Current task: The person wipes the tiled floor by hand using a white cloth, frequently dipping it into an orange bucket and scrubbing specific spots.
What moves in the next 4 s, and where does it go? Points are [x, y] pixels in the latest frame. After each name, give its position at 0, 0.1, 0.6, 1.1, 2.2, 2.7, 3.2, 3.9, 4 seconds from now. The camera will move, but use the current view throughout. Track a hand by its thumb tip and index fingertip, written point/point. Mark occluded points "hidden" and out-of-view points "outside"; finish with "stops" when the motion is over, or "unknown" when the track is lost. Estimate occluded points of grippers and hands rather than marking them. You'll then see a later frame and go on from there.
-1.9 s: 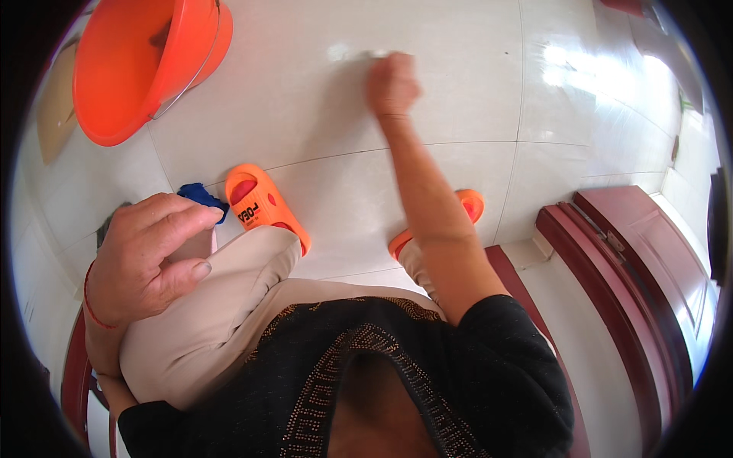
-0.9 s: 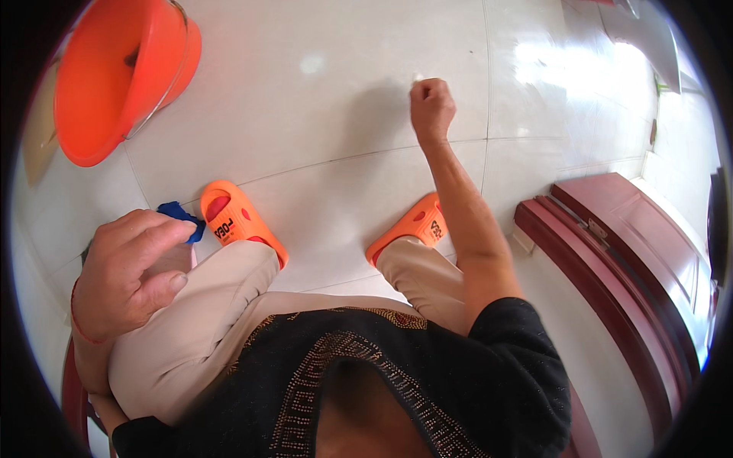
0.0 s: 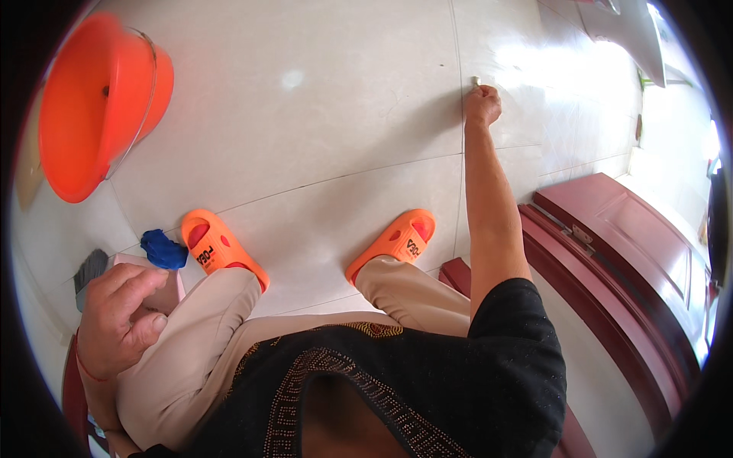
small white cloth wipe: [475, 82] [460, 65] [500, 106] [458, 55] [317, 61] [370, 111] [322, 45] [403, 114] [401, 120]
left hand: [165, 322]/[156, 277] [161, 324]/[153, 281] [142, 328]/[133, 284] [175, 317]/[165, 281] [165, 255]/[144, 244] [178, 244]/[154, 228] [171, 248]/[155, 229] [160, 262]/[150, 228] [159, 263]/[153, 226]
right hand: [479, 91]/[478, 90] [466, 74]/[463, 73] [497, 107]/[499, 108] [464, 63]/[464, 66] [325, 51]/[322, 56] [386, 104]/[375, 106] [333, 40]/[326, 42] [415, 109]/[410, 108] [416, 112]/[412, 111]

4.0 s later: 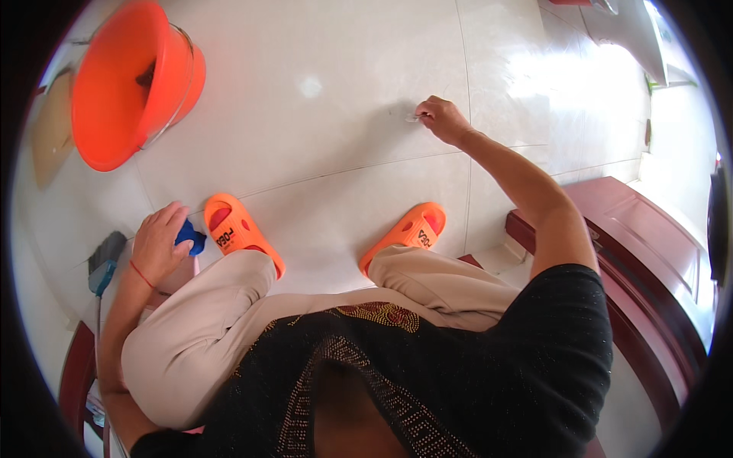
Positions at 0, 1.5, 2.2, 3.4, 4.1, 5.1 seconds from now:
small white cloth wipe: [413, 118] [418, 83] [422, 76] [442, 74] [466, 153] [423, 108]
left hand: [178, 240]/[176, 204] [247, 123]/[250, 108] [286, 123]/[292, 108] [300, 117]/[305, 106] [329, 126]/[337, 116] [334, 138]/[341, 127]
right hand: [427, 111]/[423, 110] [429, 89]/[427, 88] [429, 83]/[427, 83] [443, 82]/[441, 82] [466, 161]/[466, 161] [426, 115]/[426, 115]

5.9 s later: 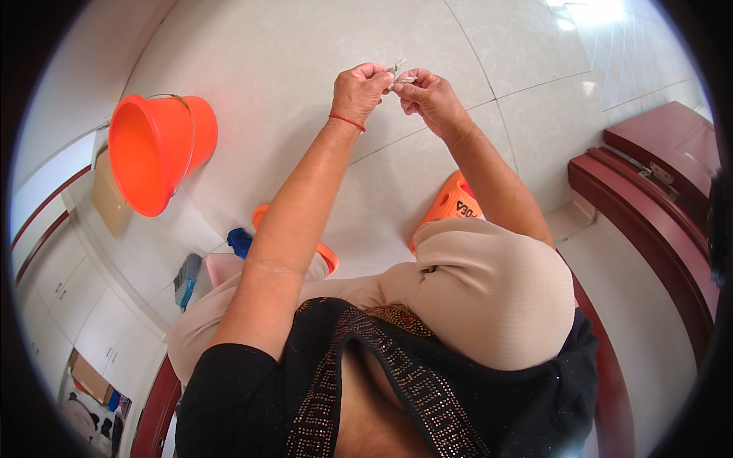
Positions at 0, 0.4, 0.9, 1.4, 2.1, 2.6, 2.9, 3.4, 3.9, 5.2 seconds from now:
small white cloth wipe: [399, 76] [423, 74] [397, 45] [393, 29] [397, 79] [411, 41] [416, 43] [404, 59] [423, 99] [411, 32]
torn piece of white cloth wipe: hidden [384, 75] [369, 39] [368, 41] [392, 79] [322, 72] [350, 36] [395, 53] [404, 100] [398, 30]
left hand: [389, 74]/[391, 75] [377, 68]/[377, 68] [365, 47]/[368, 43] [364, 44]/[365, 35] [387, 86]/[392, 82] [323, 79]/[324, 70] [346, 43]/[349, 35] [389, 60]/[397, 58] [391, 101]/[399, 98] [391, 35]/[395, 33]
right hand: [400, 85]/[402, 82] [418, 73]/[420, 72] [417, 42]/[419, 42] [414, 30]/[418, 33] [404, 84]/[403, 83] [423, 49]/[423, 47] [430, 48]/[431, 47] [416, 53]/[408, 53] [438, 98]/[435, 95] [425, 37]/[422, 35]

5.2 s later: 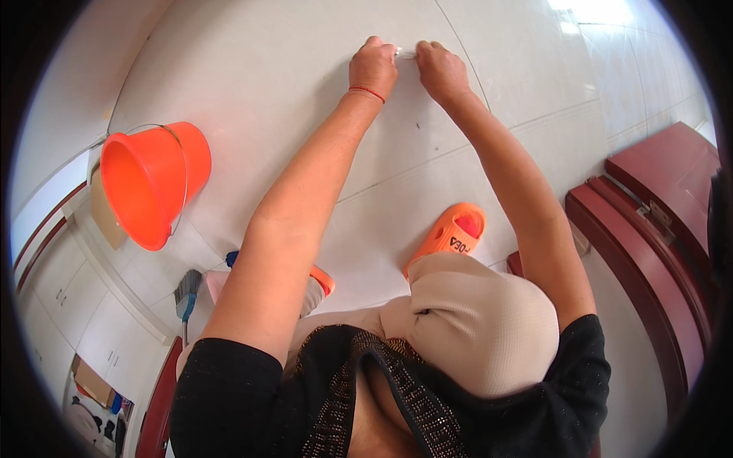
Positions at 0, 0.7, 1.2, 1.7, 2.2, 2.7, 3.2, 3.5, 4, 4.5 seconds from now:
small white cloth wipe: [410, 55] [426, 158] [437, 119] [453, 81] [481, 127] [498, 138] [503, 142] [508, 153] stops
torn piece of white cloth wipe: [396, 53] [416, 154] [398, 120] [307, 69] [374, 113] [413, 128] [379, 56] [385, 92] [425, 61] [435, 90]
left hand: [388, 57]/[393, 56] [407, 156]/[411, 156] [390, 126]/[394, 120] [306, 76]/[307, 68] [365, 121]/[366, 114] [397, 124]/[401, 122] [374, 62]/[378, 62] [377, 98]/[380, 94] [414, 63]/[416, 64] [427, 93]/[432, 92]
right hand: [425, 61]/[422, 58] [435, 149]/[431, 145] [448, 122]/[450, 121] [451, 92]/[454, 95] [475, 132]/[476, 135] [493, 144]/[496, 147] [498, 147]/[500, 150] [502, 156]/[504, 160] stops

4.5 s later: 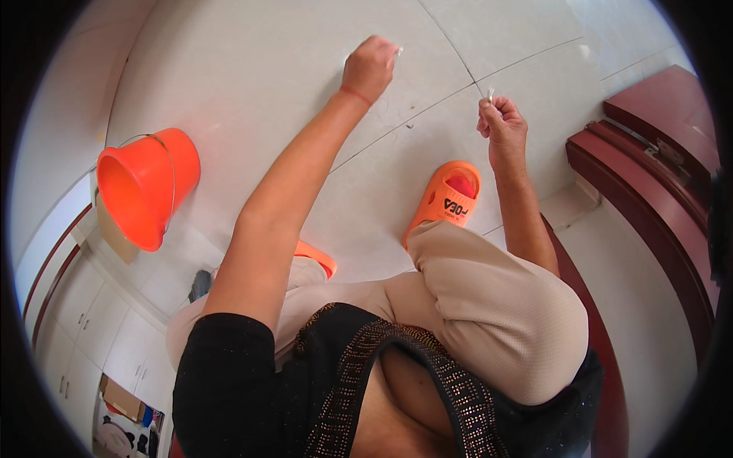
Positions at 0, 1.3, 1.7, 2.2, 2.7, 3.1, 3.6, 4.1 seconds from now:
small white cloth wipe: [491, 96] [422, 57] [426, 47] [421, 39] [400, 106] [398, 114] [405, 145] [434, 64]
torn piece of white cloth wipe: [399, 52] [360, 79] [354, 79] [355, 77] [374, 108] [372, 116] [395, 153] [346, 85]
left hand: [392, 56]/[396, 54] [357, 85]/[361, 81] [347, 84]/[353, 78] [349, 83]/[355, 79] [361, 110]/[365, 104] [366, 120]/[368, 115] [389, 159]/[389, 162] [338, 91]/[341, 87]
right hand: [482, 101]/[485, 106] [419, 65]/[423, 58] [456, 61]/[457, 38] [425, 46]/[427, 44] [412, 100]/[404, 99] [406, 109]/[408, 109] [417, 152]/[414, 152] [437, 68]/[437, 66]

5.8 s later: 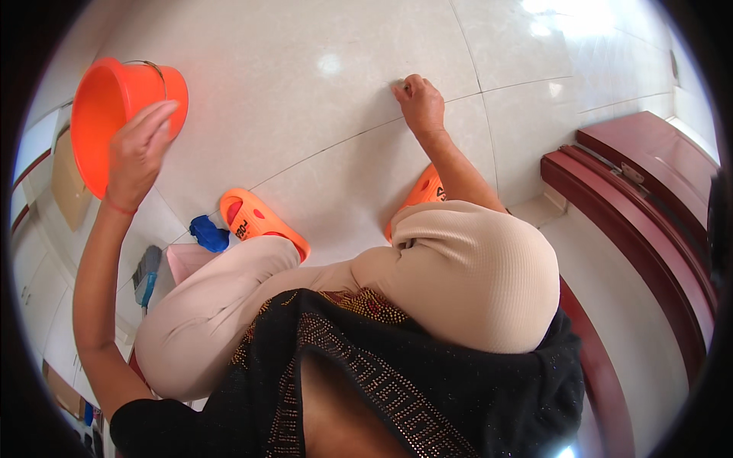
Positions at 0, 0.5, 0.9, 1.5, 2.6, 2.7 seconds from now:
small white cloth wipe: [402, 87] [484, 100] [391, 83] hidden hidden hidden
left hand: [162, 122]/[172, 105] [149, 168]/[153, 150] [167, 168]/[171, 152] [368, 7]/outside outside [437, 0]/outside
right hand: [393, 90]/[408, 88] [487, 97]/[494, 102] [394, 87]/[399, 89] [512, 97]/[512, 99] outside outside

